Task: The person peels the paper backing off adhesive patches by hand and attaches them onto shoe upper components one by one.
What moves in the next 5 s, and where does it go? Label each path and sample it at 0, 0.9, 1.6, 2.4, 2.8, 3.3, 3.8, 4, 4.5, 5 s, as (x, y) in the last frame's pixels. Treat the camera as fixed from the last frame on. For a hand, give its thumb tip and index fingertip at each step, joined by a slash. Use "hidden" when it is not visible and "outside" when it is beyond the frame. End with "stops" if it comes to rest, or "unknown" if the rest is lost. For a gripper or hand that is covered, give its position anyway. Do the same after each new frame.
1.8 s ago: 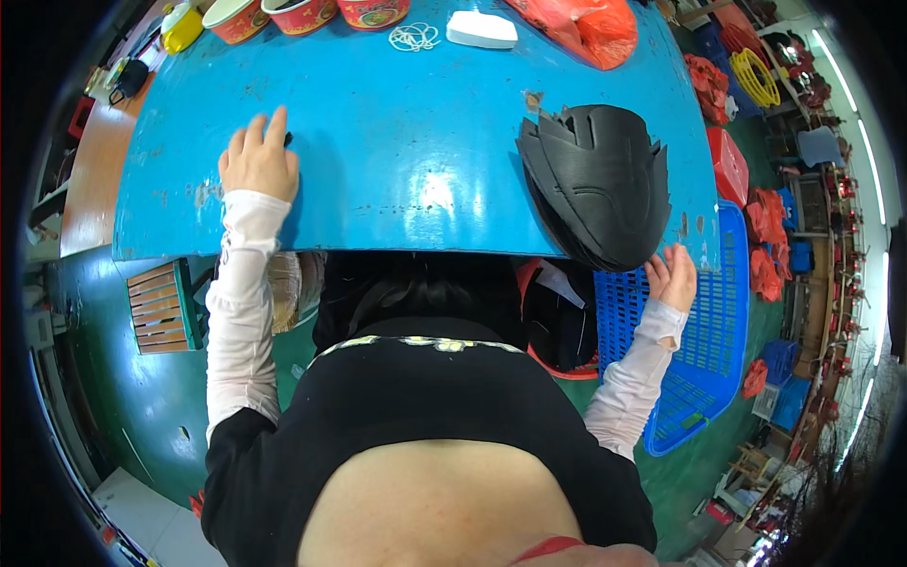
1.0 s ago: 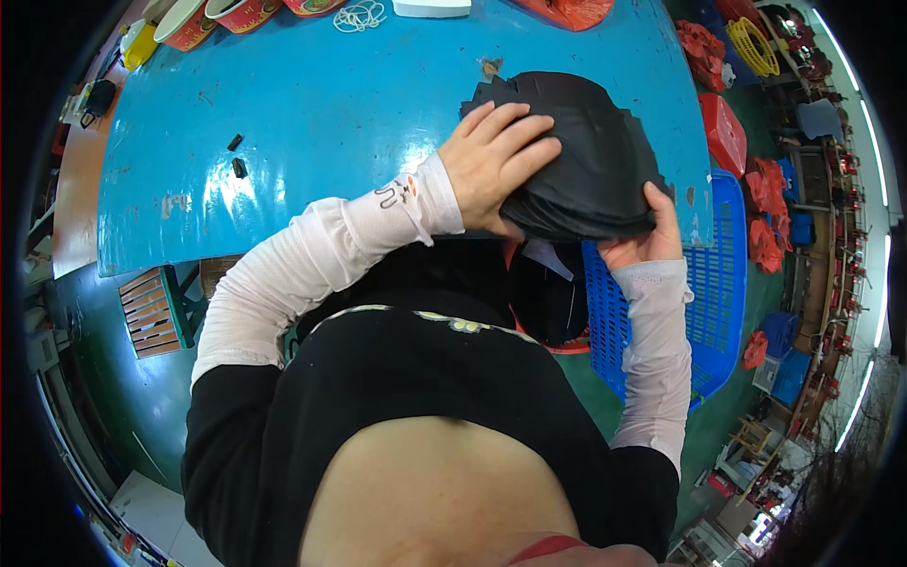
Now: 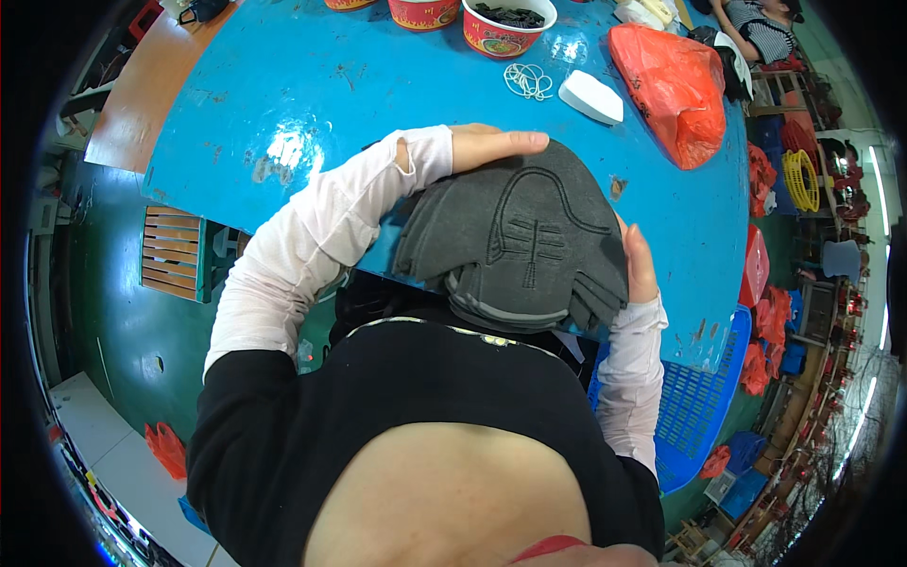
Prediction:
stack of black shoe uppers: (513, 244) (496, 216) stops
white adhesive patch: hidden (629, 93) (511, 219) (544, 233) (540, 227) (539, 224) (537, 224) (535, 223) (536, 226) (523, 252)
left hand: (544, 142)/(522, 165) (504, 220)/(506, 144) (520, 235)/(523, 216) (509, 278)/(524, 261) (509, 270)/(523, 255) (503, 261)/(518, 251) (505, 265)/(522, 251) (509, 271)/(526, 257) (512, 270)/(524, 264) (489, 239)/(502, 239)
right hand: (636, 224)/(589, 196) (639, 117)/(639, 114) (557, 270)/(557, 261) (533, 266)/(526, 263) (529, 258)/(524, 261) (526, 263)/(523, 266) (532, 264)/(524, 267) (536, 261)/(528, 267) (544, 264)/(533, 266) (598, 274)/(574, 251)

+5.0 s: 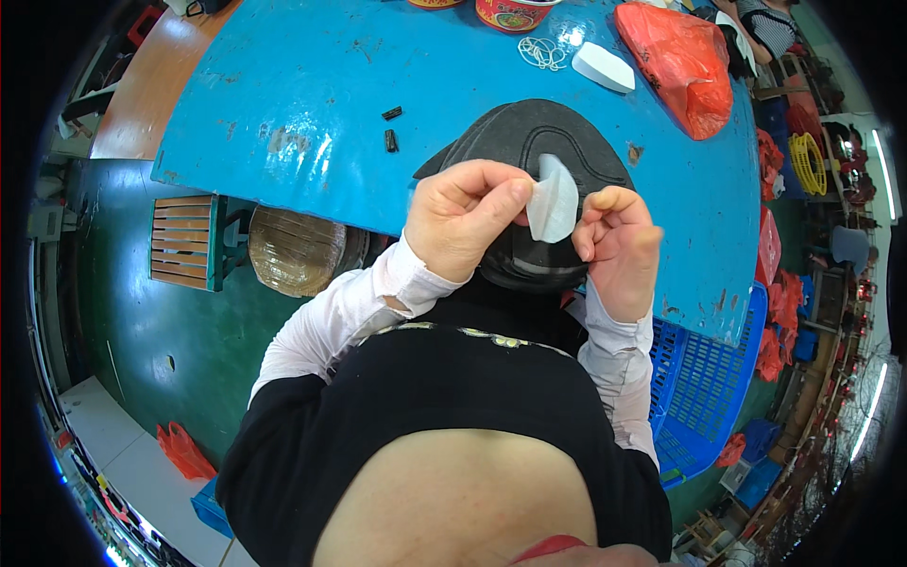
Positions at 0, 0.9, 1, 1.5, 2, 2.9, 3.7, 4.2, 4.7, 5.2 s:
black shoe upper: (536, 163) (536, 163) (536, 163) (536, 163) (536, 163) (536, 163) (564, 185) (672, 219) stops
white adhesive patch: (554, 198) (655, 178) (647, 167) (556, 194) (543, 188) (549, 190) (566, 202) (669, 226) stops
white adhesive patch: hidden (468, 175) (446, 185) (462, 290) hidden hidden (468, 252) (539, 216) (515, 209) (587, 184)
left hand: (519, 186)/(531, 188) (414, 156)/(423, 161) (402, 161)/(409, 164) (448, 223)/(520, 210) (498, 217)/(526, 201) (458, 233)/(505, 206) (438, 188)/(479, 150) (503, 160)/(527, 134) (472, 153)/(495, 137) (548, 244)/(561, 207)
right hand: (631, 217)/(603, 199) (660, 203)/(670, 202) (643, 197)/(654, 187) (589, 204)/(589, 196) (511, 269)/(555, 169) (549, 225)/(607, 159) (643, 212)/(664, 198) (664, 232)/(665, 208) (565, 239)/(548, 242) (566, 209)/(571, 213)

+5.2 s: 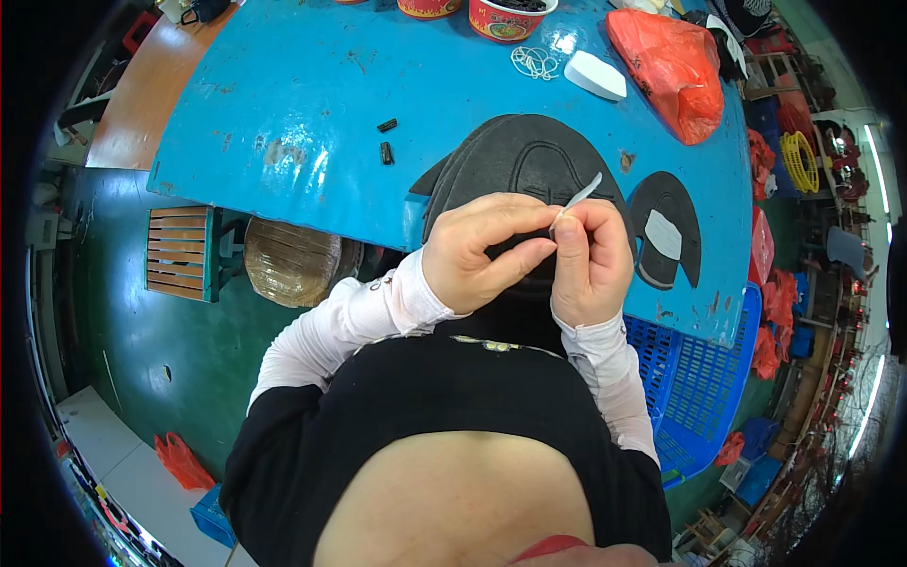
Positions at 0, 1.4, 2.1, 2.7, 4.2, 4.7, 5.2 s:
white adhesive patch: (581, 194) (568, 208) (560, 210) (547, 210) (554, 255) (565, 226) (550, 268)
left hand: (543, 254)/(556, 218) (535, 226)/(539, 226) (529, 237)/(534, 233) (523, 233)/(531, 228) (527, 258)/(539, 257) (514, 264)/(513, 231) (507, 267)/(487, 261)
right hand: (561, 220)/(566, 223) (555, 228)/(557, 234) (549, 238)/(553, 241) (549, 233)/(560, 229) (660, 236)/(591, 216) (611, 232)/(612, 230) (578, 265)/(591, 263)

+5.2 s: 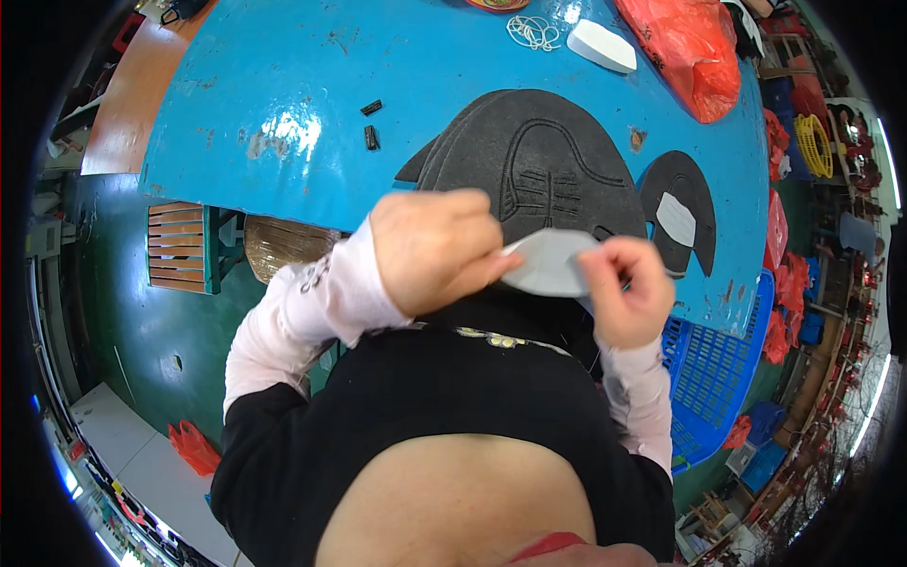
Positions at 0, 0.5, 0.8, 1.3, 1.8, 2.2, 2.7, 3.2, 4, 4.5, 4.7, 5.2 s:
black shoe upper: (533, 181) (533, 181) (533, 181) (533, 181) (533, 181) (543, 186) (731, 211) (678, 208) stops
white adhesive patch: (550, 262) (547, 193) (535, 191) (537, 193) (543, 190) (547, 195) (716, 213) (703, 210) (680, 206) stops
white adhesive patch: hidden hidden hidden hidden hidden hidden hidden hidden (653, 65) (529, 236) (539, 228) (546, 156)
left hand: (503, 262)/(480, 255) (505, 177)/(500, 177) (488, 232)/(506, 184) (476, 234)/(499, 194) (472, 241)/(492, 208) (504, 204)/(517, 171) (319, 139)/(348, 121) (470, 39)/(438, 21) (473, 264)/(479, 251) (535, 308)/(551, 162) (535, 224)/(535, 162) (548, 258)/(576, 204)
right hand: (581, 258)/(597, 256) (590, 192)/(610, 179) (523, 260)/(564, 167) (505, 278)/(552, 174) (593, 206)/(631, 175) (591, 203)/(626, 183) (746, 232)/(755, 233) (633, 78)/(634, 63) (679, 91)/(671, 90) (585, 262)/(595, 251) (645, 232)/(625, 212) (597, 219)/(603, 216)

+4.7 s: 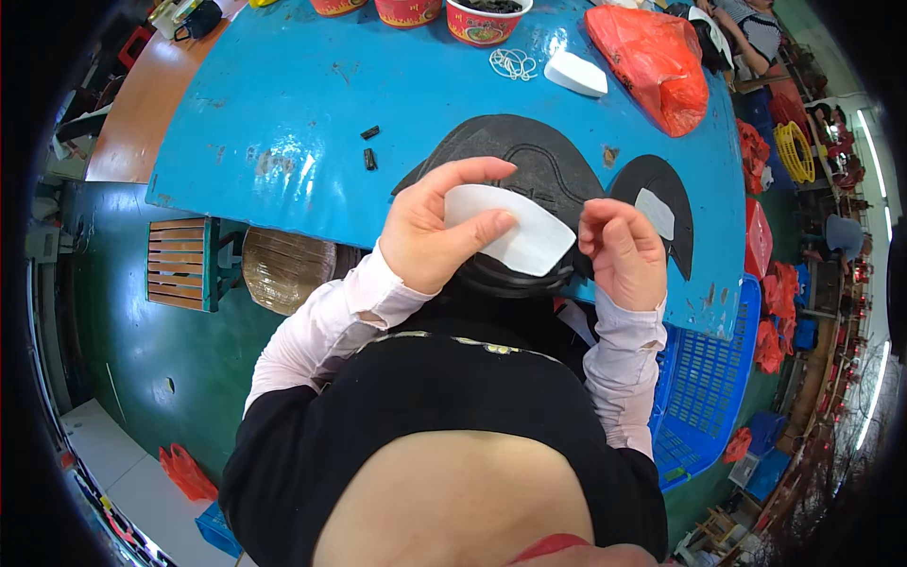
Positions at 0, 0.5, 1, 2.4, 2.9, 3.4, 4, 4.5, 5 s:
white adhesive patch: (516, 230) (519, 168) (556, 183) (547, 196) (538, 211) (587, 173) (523, 204) (529, 208) (514, 207)
left hand: (511, 225)/(510, 173) (526, 257)/(545, 205) (513, 230)/(524, 199) (519, 223)/(525, 219) (512, 224)/(518, 218) (357, 168)/(359, 150) (494, 258)/(523, 246) (472, 238)/(504, 216) (424, 237)/(465, 208)
right hand: (612, 226)/(593, 212) (567, 219)/(572, 216) (537, 212)/(537, 207) (537, 219)/(539, 225) (529, 227)/(535, 223) (593, 203)/(603, 196) (565, 233)/(564, 223) (557, 250)/(576, 214) (496, 273)/(558, 180)

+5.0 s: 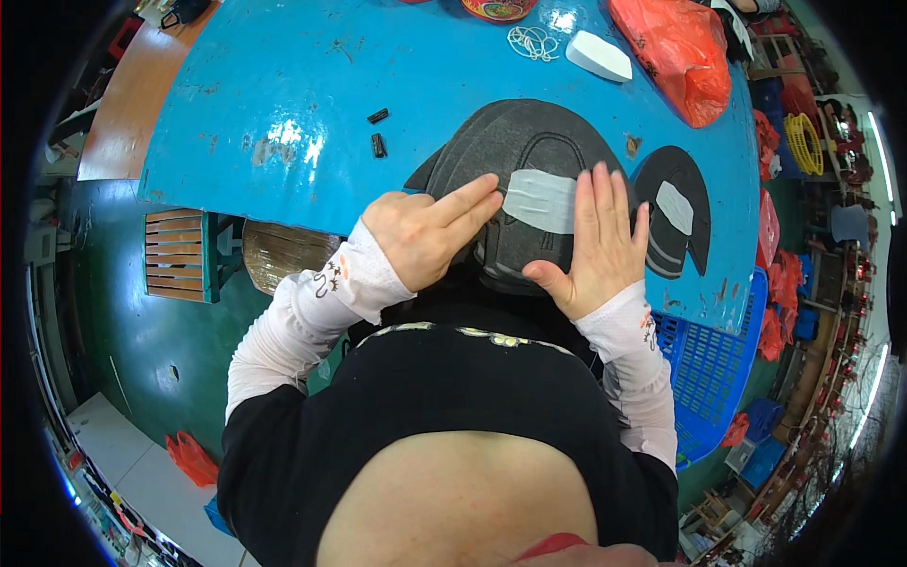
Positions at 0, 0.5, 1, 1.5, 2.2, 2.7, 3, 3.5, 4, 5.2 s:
black shoe upper: (530, 187) (530, 187) (530, 187) (530, 187) (530, 187) (530, 187) (559, 199) (568, 205) (676, 213) (677, 224)
white adhesive patch: (541, 201) (553, 200) (529, 209) (549, 203) (561, 201) (569, 198) (570, 207) (573, 231) (676, 217) (678, 235)
white patch with paper backing: hidden hidden hidden hidden hidden hidden hidden hidden (484, 288) (596, 192)
left hand: (443, 230)/(488, 201) (470, 227)/(511, 200) (472, 239)/(509, 215) (480, 239)/(511, 214) (482, 225)/(504, 209) (510, 196)/(541, 177) (523, 199)/(539, 184) (533, 218)/(565, 195) (493, 183)/(537, 124) (547, 264)/(565, 231)
right hand: (519, 271)/(588, 174) (550, 225)/(582, 161) (521, 176)/(522, 167) (546, 152)/(547, 132) (588, 204)/(612, 168) (601, 202)/(631, 175) (611, 203)/(638, 190) (625, 216)/(646, 198) (712, 229)/(725, 220) (568, 236)/(601, 226)

